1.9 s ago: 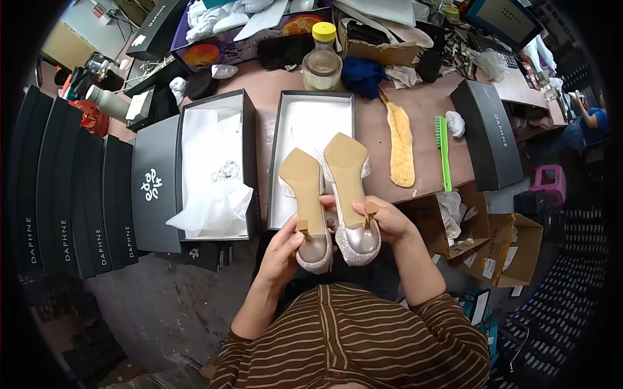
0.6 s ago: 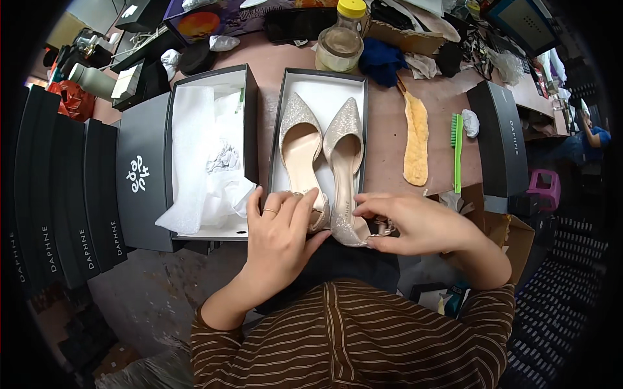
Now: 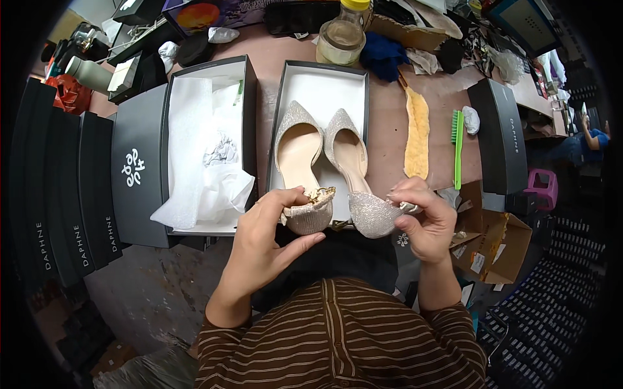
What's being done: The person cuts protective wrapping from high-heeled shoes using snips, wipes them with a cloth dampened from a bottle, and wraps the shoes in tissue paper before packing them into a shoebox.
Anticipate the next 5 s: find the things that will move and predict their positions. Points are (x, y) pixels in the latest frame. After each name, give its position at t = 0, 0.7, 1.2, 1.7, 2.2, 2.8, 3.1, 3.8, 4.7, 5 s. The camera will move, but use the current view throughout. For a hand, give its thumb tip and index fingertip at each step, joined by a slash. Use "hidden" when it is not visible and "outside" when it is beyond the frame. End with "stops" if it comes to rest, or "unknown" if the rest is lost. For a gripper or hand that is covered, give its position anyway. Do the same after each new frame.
glittery silver high-heeled shoe: (301, 169) (290, 178) (293, 181) (285, 179) (290, 161) (298, 159) (302, 151) (295, 152) (299, 155) (306, 152)
glittery silver high-heeled shoe: (354, 175) (346, 151) (342, 175) (358, 165) (334, 154) (345, 151) stops
orange-handled thread snips: (402, 80) (402, 80) (402, 80) (402, 80) (402, 80) (402, 80) (402, 80) (412, 74) (381, 184) (352, 257)
small white protective wrapping: hidden hidden (291, 280) (284, 299) (309, 219) (309, 219) (315, 216) (308, 219) (312, 211) (304, 216)
left hand: (317, 235)/(305, 197) (302, 255)/(291, 215) (318, 268)/(316, 269) (323, 291)/(318, 302) (290, 240)/(262, 195) (281, 219)/(291, 193) (304, 223)/(319, 207) (299, 227)/(310, 208) (311, 214)/(310, 211) (306, 220)/(312, 220)
right hand: (389, 221)/(391, 195) (428, 182)/(409, 166) (358, 297)/(355, 278) (384, 327)/(370, 301) (380, 191)/(368, 163) (378, 170)/(373, 180) (424, 148)/(427, 145) (411, 78)/(415, 75) (392, 240)/(387, 228) (345, 263)/(339, 257)

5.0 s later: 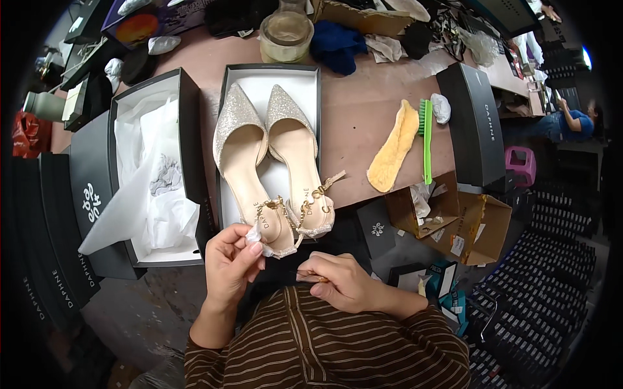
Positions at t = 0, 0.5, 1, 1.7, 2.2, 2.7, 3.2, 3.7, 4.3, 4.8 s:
glittery silver high-heeled shoe: (247, 172) (247, 175) (241, 180) (237, 179) (238, 179) (238, 178) (240, 176) stops
orange-handled thread snips: (310, 278) (295, 266) (290, 264) (283, 265) (291, 267) (283, 267) (281, 271) (282, 273) (298, 269) (287, 261)
small white protective wrapping: (256, 238) (264, 247) (266, 246) (261, 256) (268, 255) (270, 258) (271, 260) (269, 262) (259, 254) (274, 254)
left hand: (259, 242)/(266, 241) (247, 240)/(262, 233) (253, 245)/(262, 237) (261, 261)/(263, 244) (263, 258)/(270, 243) (266, 259)/(273, 248) (268, 261)/(273, 250) (264, 262)/(271, 252) (263, 261)/(261, 246) (262, 252)/(262, 237)
right hand: (305, 284)/(299, 276) (306, 269)/(306, 294) (298, 262)/(300, 289) (290, 270)/(293, 289) (302, 275)/(308, 291) (291, 271)/(297, 291) (291, 272)/(295, 294) (289, 275)/(295, 295) (291, 282)/(295, 278) (283, 262)/(277, 244)

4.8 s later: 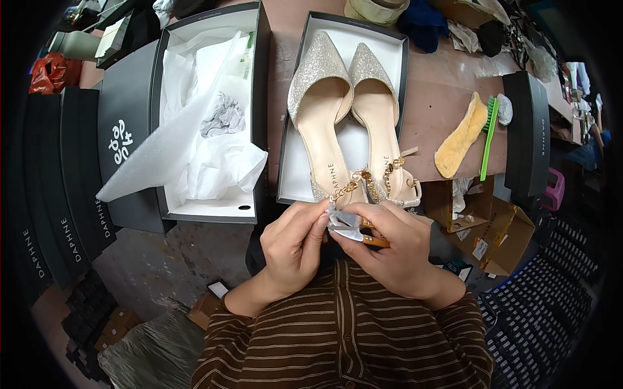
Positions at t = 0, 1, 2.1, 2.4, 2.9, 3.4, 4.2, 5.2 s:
glittery silver high-heeled shoe: (379, 126) (379, 126) (379, 126) (379, 126) (379, 126) (379, 126) (382, 114) (377, 111)
orange-handled thread snips: (364, 232) (385, 213) (374, 230) (387, 279) (475, 247) (526, 222) (533, 195) (473, 103)
small white protective wrapping: (343, 222) (314, 200) (342, 226) (360, 269) hidden hidden hidden hidden
blue cloth: (423, 24) (423, 24) (423, 24) (423, 24) (423, 24) (423, 24) (423, 24) (442, 25)
left hand: (326, 218)/(332, 201) (306, 193)/(311, 204) (338, 222)/(343, 221) (348, 269)/(354, 266) (456, 238)/(459, 248) (430, 269)/(419, 271) (380, 208)/(396, 171) (392, 208)/(397, 186)
right hand: (349, 232)/(350, 211) (359, 216)/(368, 215) (357, 227)/(363, 207) (358, 268)/(364, 251) (472, 233)/(472, 226) (520, 216)/(529, 221) (528, 201)/(533, 194) (478, 23)/(470, 28)

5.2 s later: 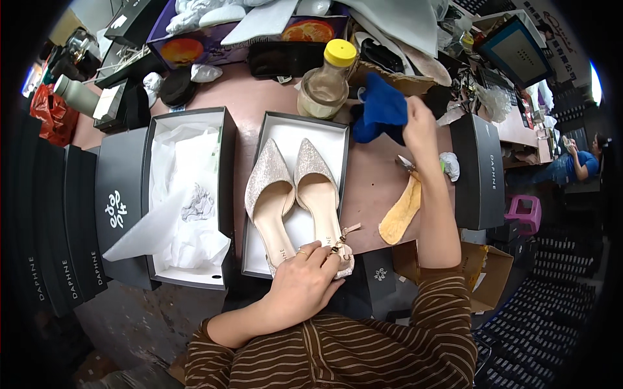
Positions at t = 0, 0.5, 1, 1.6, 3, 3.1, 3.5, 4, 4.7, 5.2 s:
glittery silver high-heeled shoe: (272, 204) (272, 204) (272, 204) (272, 204) (272, 204) (272, 204) (272, 204) (272, 204) (267, 206) (272, 220)
glittery silver high-heeled shoe: (320, 199) (314, 197) (309, 176) (312, 167) (313, 177) (312, 177) (322, 214) (314, 201) (319, 209) (319, 219)
blue cloth: (381, 109) (360, 172) (352, 174) (354, 177) (350, 198) (351, 199) (350, 193) (357, 199) (381, 136) (381, 136)
left hand: (337, 277)/(339, 259) (337, 277)/(336, 262) (337, 272)/(333, 258) (341, 272)/(338, 258) (344, 279)/(336, 275) (344, 274)/(334, 270) (338, 274)/(331, 279) (337, 277)/(331, 278) (314, 280)/(308, 274) (297, 294)/(291, 277)
right hand: (414, 98)/(408, 104) (326, 213)/(339, 215) (318, 210)/(315, 202) (317, 209)/(306, 187) (327, 220)/(320, 210) (330, 219)/(321, 210) (340, 215)/(330, 206) (352, 224)/(339, 210) (348, 229)/(359, 225) (330, 249)/(336, 264)

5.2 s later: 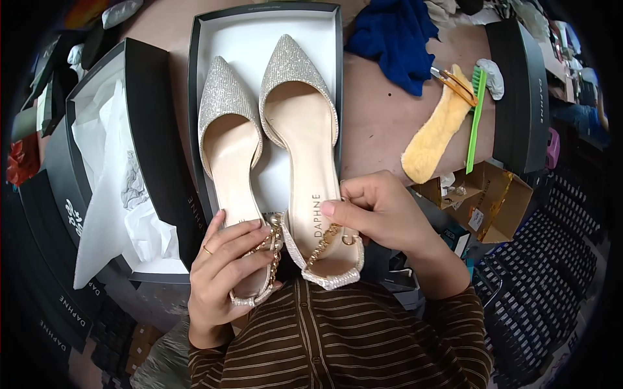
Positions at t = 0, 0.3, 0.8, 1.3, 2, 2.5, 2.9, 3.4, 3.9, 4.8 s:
glittery silver high-heeled shoe: (306, 160) (303, 150) stops
off-white wiping cloth: (443, 12) (443, 12) (443, 12) (443, 12) outside hidden (428, 297) (403, 264) (449, 284) outside
left hand: (285, 280)/(274, 258) (293, 344)/(271, 353) (336, 323)/(339, 321) (349, 305)/(347, 304) (349, 294)/(349, 286) (395, 287)/(413, 200) (408, 262)/(433, 188) (409, 250)/(407, 228) (435, 256)/(429, 237) (343, 239)/(292, 190)
right hand: (328, 208)/(339, 227) (433, 132)/(428, 145) (464, 23)/(462, 16) (507, 10)/(502, 6) outside unknown

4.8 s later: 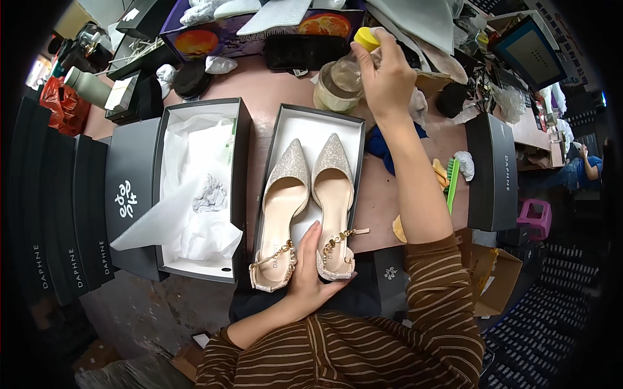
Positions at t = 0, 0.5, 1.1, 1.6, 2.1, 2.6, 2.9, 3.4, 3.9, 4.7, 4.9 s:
glittery silver high-heeled shoe: (334, 204) (333, 203) (336, 209) (329, 215) (327, 209) (326, 206) (328, 207) (330, 208) (331, 202) (359, 237) (352, 247)
off-white wiping cloth: (418, 105) (422, 96) (371, 149) (328, 193) (328, 189) (328, 189) (330, 197) (328, 203) (328, 205) (395, 232) (364, 242)
clear bottle with yellow cap: (346, 73) (413, 56) hidden hidden hidden hidden hidden hidden hidden hidden hidden
left hand: (349, 272)/(323, 228) (351, 277)/(330, 240) (349, 280)/(332, 238) (346, 280)/(331, 241) (347, 278)/(335, 244) (341, 268)/(333, 239) (347, 283)/(334, 253) (348, 280)/(335, 266) (351, 277)/(333, 258) (351, 314)/(340, 301) (350, 311)/(337, 301)
right hand: (355, 45)/(372, 32) (474, 61)/(463, 62) (370, 57)/(375, 47) (338, 208)/(326, 192) (345, 211)/(336, 195) (347, 210)/(332, 193) (345, 218)/(330, 198) (347, 221)/(329, 200) (344, 224)/(329, 203) (391, 249)/(396, 217) (368, 258)/(359, 240)

